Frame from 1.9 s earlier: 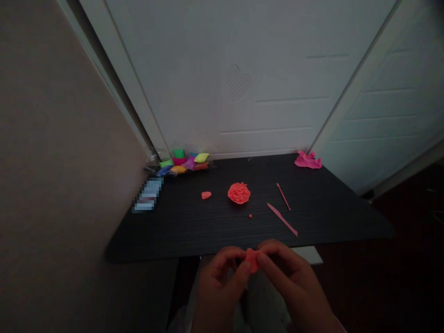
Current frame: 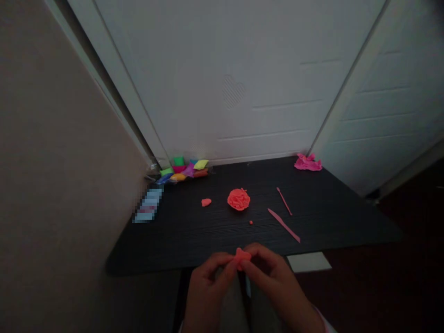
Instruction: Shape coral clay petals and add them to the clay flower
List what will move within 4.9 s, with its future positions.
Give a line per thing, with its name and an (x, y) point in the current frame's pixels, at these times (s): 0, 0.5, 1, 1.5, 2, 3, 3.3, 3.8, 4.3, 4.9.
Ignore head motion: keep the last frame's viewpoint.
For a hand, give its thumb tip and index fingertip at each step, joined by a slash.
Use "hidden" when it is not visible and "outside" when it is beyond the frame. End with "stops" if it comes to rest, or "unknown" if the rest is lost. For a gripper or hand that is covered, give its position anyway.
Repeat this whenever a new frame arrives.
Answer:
flat coral clay petal: (241, 258) (234, 231) (229, 235) (231, 238) (232, 235) (232, 245) (242, 262) (234, 259) (226, 242) (228, 248)
left hand: (238, 261)/(241, 263) (232, 232)/(234, 235) (231, 233)/(235, 234) (232, 234)/(235, 235) (234, 235)/(237, 237) (232, 245)/(235, 245) (245, 261)/(247, 263) (236, 257)/(239, 262) (227, 241)/(230, 243) (229, 249)/(231, 252)
right hand: (239, 260)/(238, 266) (232, 231)/(233, 238) (232, 237)/(231, 241) (230, 237)/(232, 241) (234, 236)/(235, 243) (238, 248)/(238, 248) (248, 265)/(247, 267) (238, 258)/(239, 264) (228, 241)/(231, 248) (230, 246)/(232, 254)

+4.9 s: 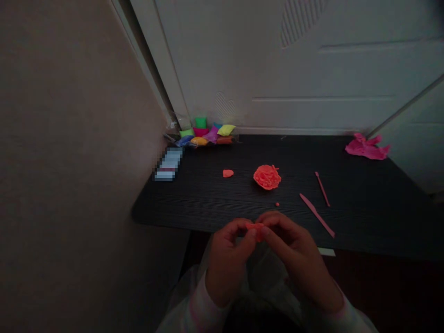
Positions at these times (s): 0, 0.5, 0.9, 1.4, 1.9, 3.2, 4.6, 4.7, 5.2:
flat coral clay petal: (257, 231) (259, 217) (257, 201) (256, 200) (254, 201) (257, 201) stops
tiny coral clay ball: (277, 204) (277, 204) (277, 203) (259, 201) (257, 202) (257, 200) (257, 200) (257, 200) hidden
pink plastic clay knife: (317, 215) (317, 215) (317, 215) (317, 215) (317, 215) (317, 215) (312, 214) (311, 213) (301, 212)
left hand: (256, 231)/(258, 235) (261, 216)/(263, 218) (254, 204)/(255, 195) (253, 214)/(260, 209) (252, 214)/(260, 210) (251, 214)/(258, 204) (252, 219)/(259, 209) (253, 213)/(260, 206) (257, 205)/(261, 204)
right hand: (261, 230)/(260, 238) (288, 217)/(284, 216) (277, 207)/(275, 205) (263, 205)/(260, 203) (261, 206)/(258, 205) (323, 193)/(329, 196) (314, 221)/(310, 220) (311, 218)/(307, 216) (305, 214)/(302, 215)

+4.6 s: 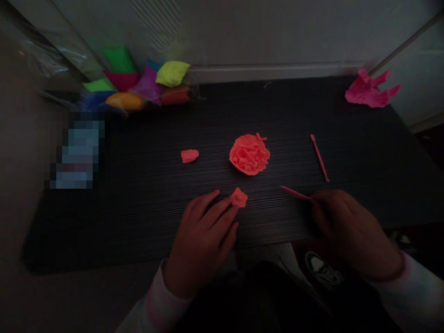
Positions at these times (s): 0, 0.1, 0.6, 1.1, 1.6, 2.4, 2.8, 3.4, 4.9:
pink plastic clay knife: (307, 197) (307, 196) (294, 196) (293, 196) (292, 196) (280, 201) (271, 196) (262, 196) (261, 200)
left hand: (231, 225)/(241, 207) (232, 217)/(241, 203) (236, 202)/(242, 198) (238, 202)/(240, 199) (239, 202)/(241, 198) (235, 200)/(239, 198) (239, 203)/(243, 195) (237, 206)/(242, 192) (238, 207)/(242, 193)
right hand: (312, 209)/(304, 206) (308, 206)/(301, 202) (301, 201)/(295, 201) (302, 202)/(295, 201) (301, 202)/(296, 201) (283, 199)/(282, 202) (273, 196)/(273, 195) (258, 194)/(262, 197) (258, 197)/(264, 203)

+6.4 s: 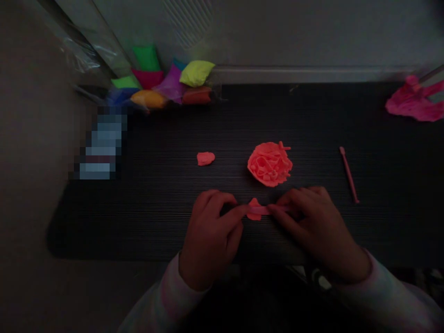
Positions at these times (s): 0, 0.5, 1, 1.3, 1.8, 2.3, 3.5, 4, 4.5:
flat coral clay petal: (255, 209) (257, 208) (256, 209) (257, 209) (258, 209) (257, 208) (256, 208) (273, 240) outside
pink plastic clay knife: (274, 209) (276, 210) (276, 208) (276, 208) (276, 209) (277, 207) (321, 207) (356, 228) (381, 259)
left hand: (236, 215)/(252, 206) (238, 212)/(250, 201) (237, 212)/(253, 196) (237, 212)/(253, 198) (239, 212)/(252, 201) (239, 212)/(252, 201) (245, 211)/(249, 196) (281, 243)/(275, 237) outside
right hand: (268, 208)/(278, 214) (270, 208)/(279, 214) (272, 206)/(279, 212) (271, 205)/(280, 212) (270, 207)/(281, 214) (270, 205)/(282, 212) (316, 203)/(320, 208) (352, 237)/(345, 221) unknown

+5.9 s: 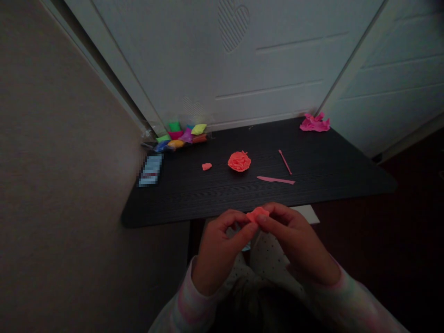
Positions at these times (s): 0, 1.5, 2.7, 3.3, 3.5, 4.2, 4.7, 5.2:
flat coral clay petal: (258, 216) (250, 216) (239, 196) (232, 152) (233, 154) stops
left hand: (256, 225)/(257, 225) (245, 221)/(244, 219) (239, 194)/(239, 195) (230, 150)/(228, 152) (231, 154)/(230, 154) stops
right hand: (255, 216)/(256, 220) (257, 217)/(251, 214) (248, 196)/(243, 200) (259, 183)/(254, 180) stops

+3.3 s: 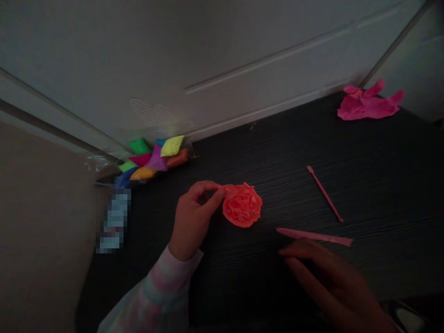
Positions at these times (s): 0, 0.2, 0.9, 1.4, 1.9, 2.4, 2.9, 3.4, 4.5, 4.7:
left hand: (224, 190)/(222, 189) (227, 193)/(225, 192) (229, 195)/(227, 192) (227, 195)/(229, 191) (228, 195)/(229, 191) (230, 196)/(230, 193) (232, 195)/(233, 192) (233, 195)/(234, 192) (233, 191)/(234, 190) (231, 190)/(232, 189)

